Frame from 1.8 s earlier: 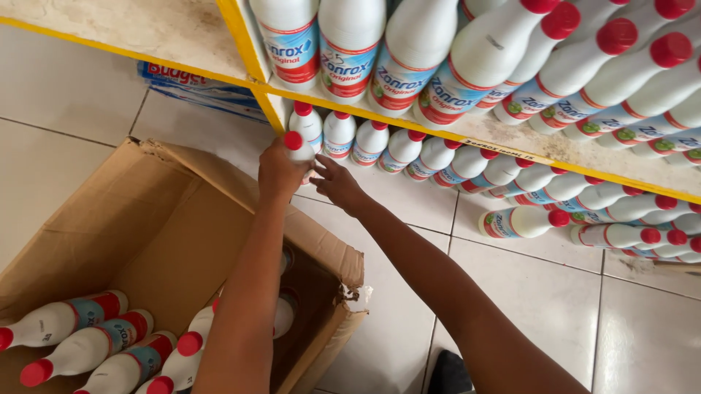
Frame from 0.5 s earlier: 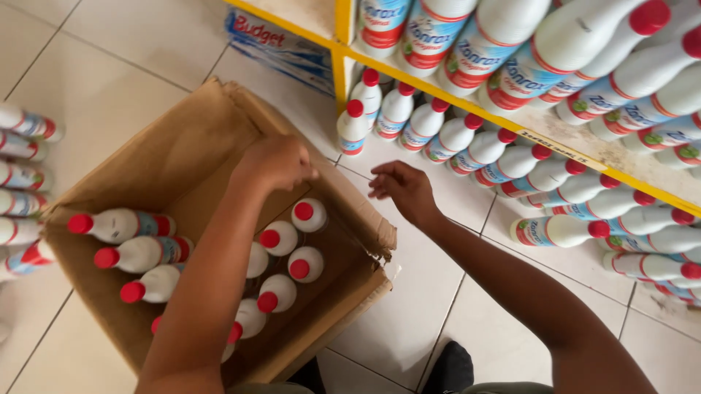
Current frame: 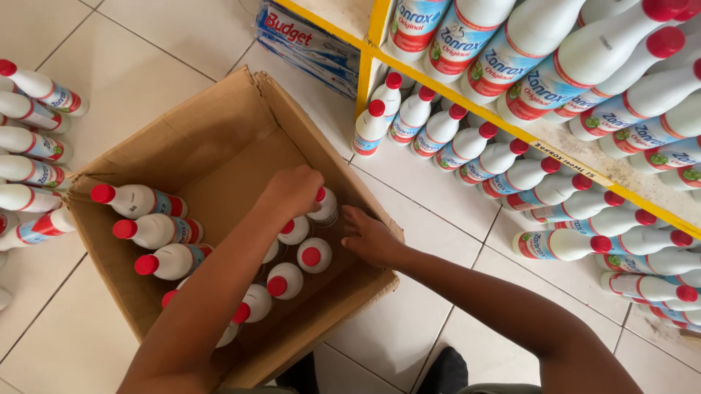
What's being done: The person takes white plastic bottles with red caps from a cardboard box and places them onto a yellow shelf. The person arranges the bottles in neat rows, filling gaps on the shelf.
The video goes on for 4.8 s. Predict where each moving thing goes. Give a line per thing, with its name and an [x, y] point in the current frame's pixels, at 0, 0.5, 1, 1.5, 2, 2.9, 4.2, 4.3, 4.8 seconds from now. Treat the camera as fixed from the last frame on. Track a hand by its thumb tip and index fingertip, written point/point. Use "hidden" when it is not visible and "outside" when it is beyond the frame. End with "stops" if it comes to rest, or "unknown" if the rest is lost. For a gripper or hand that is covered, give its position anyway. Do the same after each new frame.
white bottle with red cap: [322, 205] [398, 168] [420, 143] [409, 134] [403, 133] [396, 133] stops
white bottle with red cap: [314, 255] [314, 255] [314, 255] [314, 255] [314, 255] [308, 248] [469, 153] [461, 155] [435, 158]
left hand: [316, 209]/[312, 193] [406, 171]/[414, 129] [411, 145]/[408, 135] [404, 138]/[406, 136] [401, 140]/[402, 136] [297, 265]/[294, 249] [448, 176]/[442, 146] [444, 175]/[440, 155] [417, 162]/[428, 159]
right hand: [346, 241]/[344, 206] [378, 204]/[393, 154] [402, 168]/[423, 138] [393, 151]/[413, 129] [394, 155]/[414, 131] [323, 277]/[317, 230] [462, 174]/[464, 158] [462, 174]/[462, 159] [436, 171]/[442, 154]

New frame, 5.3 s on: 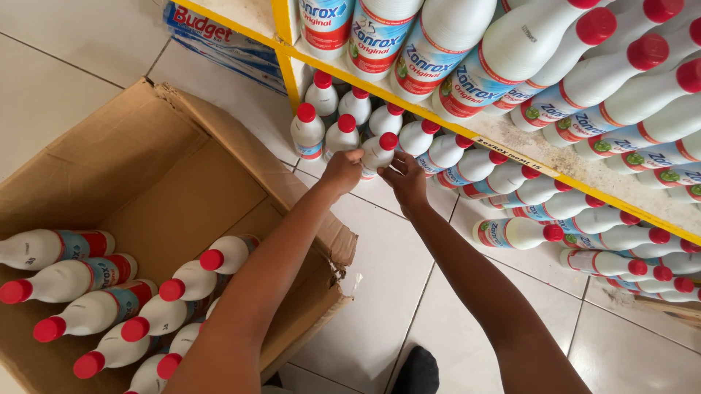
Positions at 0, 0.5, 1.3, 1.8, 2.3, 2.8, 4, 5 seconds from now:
white bottle with red cap: [376, 154] [363, 162] stops
white bottle with red cap: [228, 254] [228, 254] [228, 260] [230, 223] [381, 193] [399, 186] [392, 179] [392, 179]
white bottle with red cap: [192, 281] [192, 281] [192, 281] [192, 281] [192, 281] [192, 281] hidden [207, 284]
left hand: [359, 166]/[363, 167] [286, 176]/[289, 182] [194, 249]/[209, 238] [196, 232]/[224, 218] [370, 223]/[370, 180] [388, 203]/[386, 185] [295, 209]/[285, 203] [188, 302]/[205, 270]
right hand: [380, 170]/[389, 153] [371, 220]/[369, 215] [231, 287]/[224, 244] [229, 263]/[233, 202] [373, 225]/[389, 182] [394, 211]/[408, 176] [358, 244]/[365, 226] [218, 304]/[202, 265]

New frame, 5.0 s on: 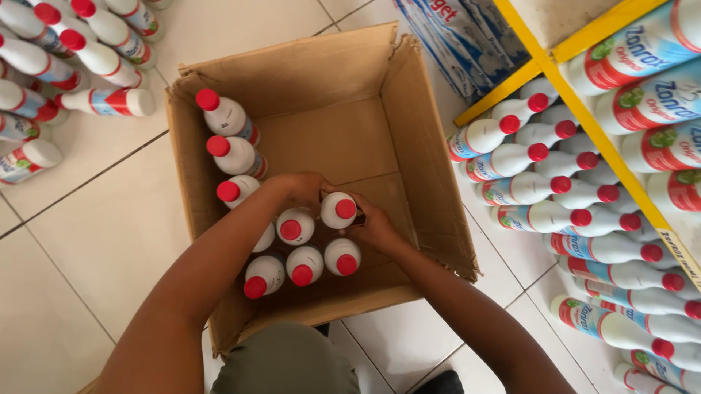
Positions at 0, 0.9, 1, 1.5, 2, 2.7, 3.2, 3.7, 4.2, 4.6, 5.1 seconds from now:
white bottle with red cap: [338, 210] [613, 236] [639, 249] [603, 263] [568, 242] [569, 236] stops
white bottle with red cap: [342, 257] [342, 257] [342, 257] [342, 257] [342, 257] [342, 257] [342, 257] [333, 240] [343, 243] [426, 217] [683, 284]
left hand: [317, 216]/[336, 198] [564, 239]/[568, 216] [585, 251]/[590, 228] [567, 261]/[570, 252] [533, 244]/[534, 232] [535, 244]/[545, 234] [452, 186]/[450, 187] [314, 254]/[327, 231] [332, 258]/[334, 234] [412, 238]/[404, 207] [653, 296]/[646, 261]
right hand: [340, 231]/[344, 193] [580, 263]/[597, 225] [603, 274]/[622, 241] [573, 276]/[599, 256] [547, 254]/[575, 237] [541, 249]/[576, 235] [507, 291]/[506, 283] [361, 257]/[360, 223] [349, 265]/[342, 227] [427, 250]/[424, 210] [653, 316]/[664, 272]

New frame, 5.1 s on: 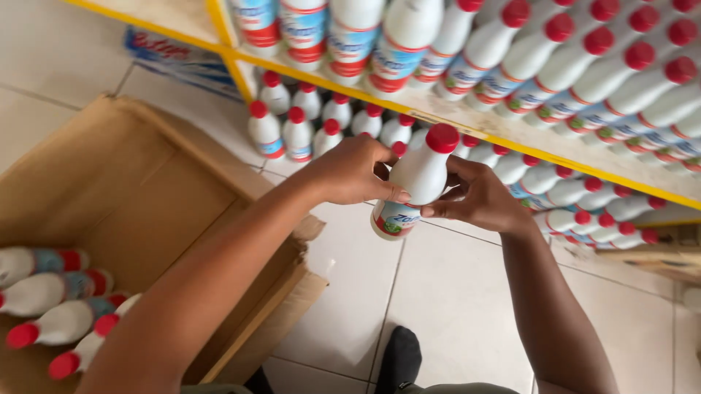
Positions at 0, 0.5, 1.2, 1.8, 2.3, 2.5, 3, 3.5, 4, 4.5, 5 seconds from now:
white bottle with red cap: [414, 181] [438, 186] [437, 181] [420, 188] stops
white bottle with red cap: [172, 349] [172, 349] [172, 349] [172, 349] [172, 349] [172, 349] [175, 352] [182, 302] [383, 233] [487, 287] [467, 222]
left hand: [402, 203]/[398, 175] [425, 201]/[432, 175] [425, 196]/[426, 173] [399, 199]/[394, 172] [141, 323]/[139, 296] [123, 379]/[118, 362] [166, 368]/[158, 351] [178, 311]/[171, 282] [394, 258]/[393, 209] [479, 305]/[485, 270] [457, 227]/[471, 216]
right hand: [423, 214]/[421, 173] [425, 212]/[439, 191] [422, 198]/[438, 178] [411, 217]/[424, 205] [282, 275]/[276, 256] [229, 329]/[209, 306] [191, 369]/[167, 327] [213, 318]/[193, 272] [378, 269]/[392, 216] [460, 299]/[479, 282] [440, 233]/[467, 225]

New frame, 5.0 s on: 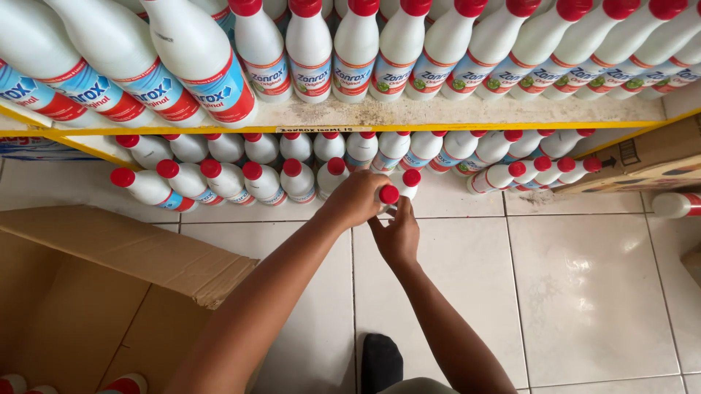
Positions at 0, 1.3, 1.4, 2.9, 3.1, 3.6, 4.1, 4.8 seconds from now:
white bottle with red cap: [383, 197] hidden hidden [383, 177] stops
white bottle with red cap: outside outside outside outside outside outside [60, 393] [281, 241]
left hand: [378, 205]/[389, 188] [377, 177]/[376, 160] [393, 173]/[396, 159] [82, 356]/[64, 334] outside outside outside/[66, 385] [271, 250]/[275, 237]
right hand: [367, 215]/[391, 199] [400, 210]/[426, 187] [384, 202]/[416, 175] [361, 295]/[340, 254] [250, 370]/[221, 336] outside/[105, 388] outside/[86, 373] [311, 278]/[305, 238]

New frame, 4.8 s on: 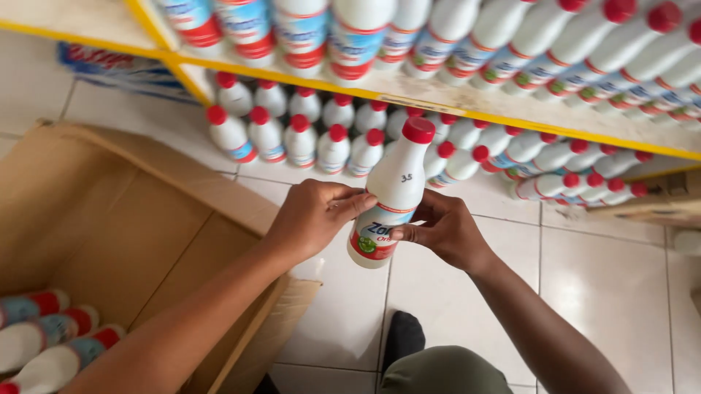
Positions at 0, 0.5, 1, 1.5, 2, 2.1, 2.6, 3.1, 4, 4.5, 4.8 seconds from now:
white bottle with red cap: [389, 195] [506, 202] [503, 171] [503, 170] [501, 181] stops
white bottle with red cap: outside outside outside outside outside outside outside outside [125, 330] [381, 217] [487, 217]
left hand: [371, 203]/[367, 194] [481, 211]/[473, 202] [481, 192]/[480, 180] [485, 198]/[481, 177] [401, 237]/[401, 223] [347, 256]/[349, 241] outside outside [125, 372]/[121, 338] [379, 233]/[360, 216] [494, 232]/[470, 209]
right hand: [394, 236]/[388, 202] [484, 229]/[493, 205] [483, 192]/[493, 174] [482, 192]/[493, 172] [472, 223]/[477, 219] [451, 240]/[447, 236] [217, 367]/[202, 350] outside [174, 352]/[148, 305] [398, 250]/[393, 225] [491, 248]/[490, 227]

